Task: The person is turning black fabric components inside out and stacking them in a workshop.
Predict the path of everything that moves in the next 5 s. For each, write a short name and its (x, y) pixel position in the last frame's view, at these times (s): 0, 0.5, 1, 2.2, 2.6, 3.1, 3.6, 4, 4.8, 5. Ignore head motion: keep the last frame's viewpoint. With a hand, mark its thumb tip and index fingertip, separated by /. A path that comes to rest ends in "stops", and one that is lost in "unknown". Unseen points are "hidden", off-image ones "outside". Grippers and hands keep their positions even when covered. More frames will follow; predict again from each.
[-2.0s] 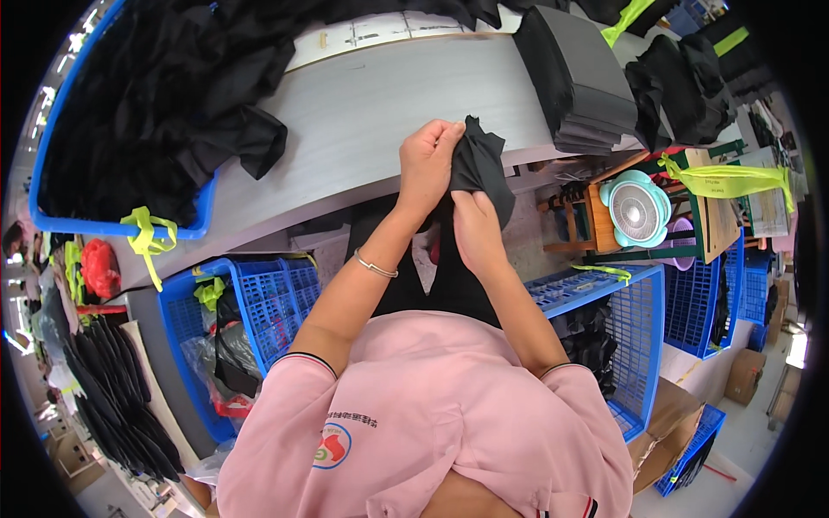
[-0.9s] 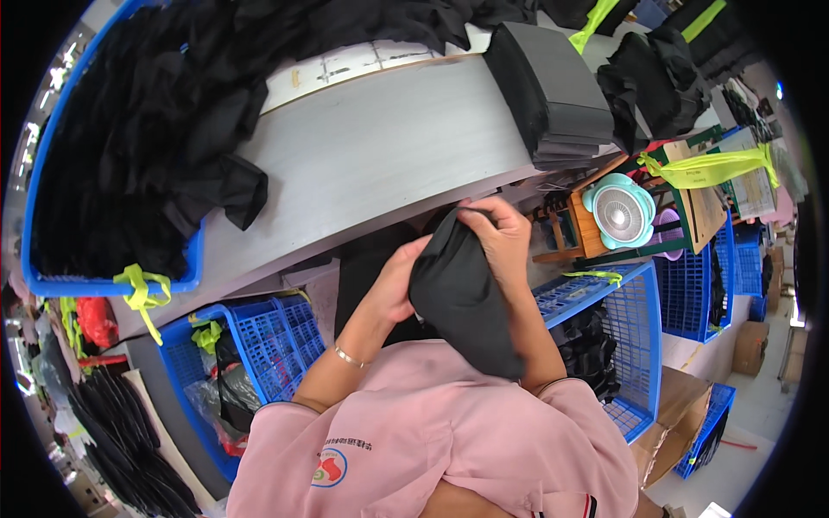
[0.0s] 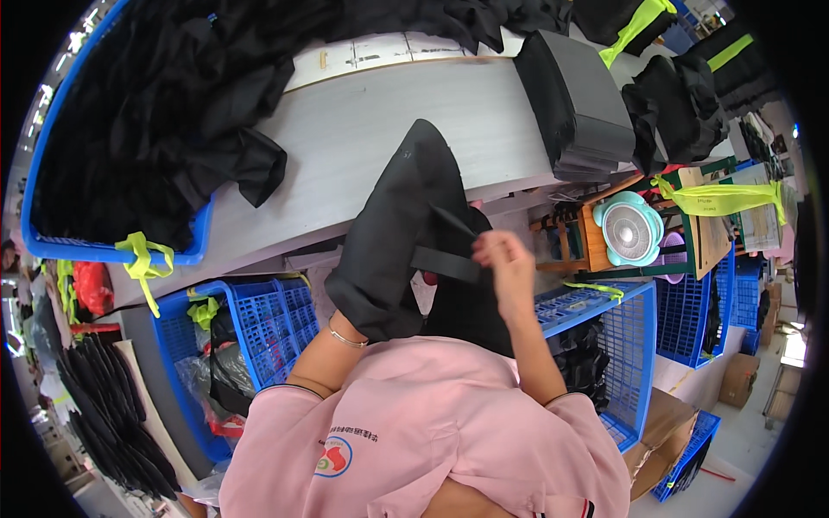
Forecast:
black fabric pouch with strap: (402, 227) (397, 241) (396, 231) (464, 118) (475, 112) (430, 91) (436, 113) (442, 121) (449, 106) (449, 106)
left hand: (398, 250)/(400, 224) (393, 262)/(399, 231) (412, 253)/(413, 223) (409, 147)/(400, 132) (429, 145)/(420, 133) (412, 139)/(411, 129) (412, 172)/(407, 137) (420, 159)/(433, 136) (463, 183)/(459, 157) (479, 199)/(482, 174)
right hand: (489, 238)/(478, 241) (501, 214)/(484, 208) (500, 210)/(489, 184) (440, 147)/(439, 143) (433, 147)/(438, 149) (451, 141)/(451, 134) (447, 175)/(460, 164) (465, 183)/(470, 173) (578, 89)/(584, 100) (591, 105)/(593, 112)

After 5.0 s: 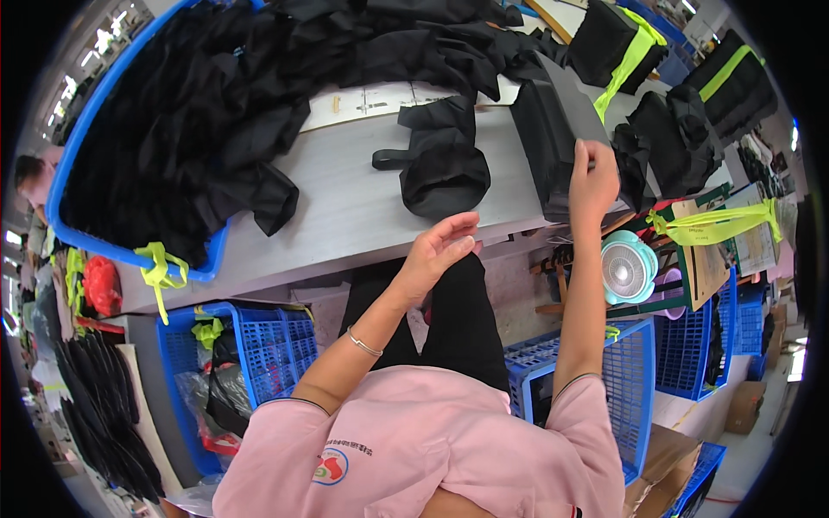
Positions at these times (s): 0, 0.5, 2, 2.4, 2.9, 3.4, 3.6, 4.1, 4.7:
black fabric pouch with strap: (442, 157) (442, 157) (460, 169) (467, 202) (471, 215) (470, 220) (468, 222) (469, 199) (460, 198)
dark grey stiffener sheet: (579, 114) (424, 250) (463, 270) hidden hidden hidden hidden hidden hidden
left hand: (469, 239)/(474, 216) (411, 255)/(448, 231) (440, 232)/(479, 198) (476, 303)/(518, 287) (456, 298)/(450, 239) (446, 290)/(467, 255) (447, 293)/(465, 258) (420, 276)/(421, 244) (430, 269)/(439, 262)
right hand: (577, 148)/(579, 154) (461, 325)/(459, 325) (486, 285)/(486, 253) (464, 284)/(468, 257) (499, 240)/(479, 221) (495, 246)/(479, 236) (492, 244)/(476, 235) (458, 244)/(468, 223) (437, 258)/(439, 240)

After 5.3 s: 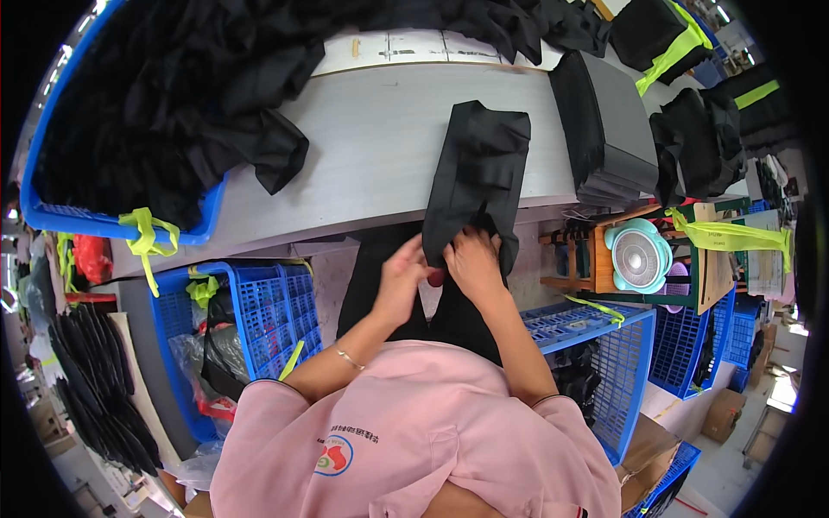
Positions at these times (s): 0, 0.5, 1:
black fabric pouch with strap: (477, 176) (451, 229) (478, 286)
left hand: (428, 257)/(432, 240) (422, 240)/(433, 232) (430, 259)/(454, 269)
right hand: (441, 244)/(450, 233) (503, 281)/(506, 265) (515, 288)/(503, 272)

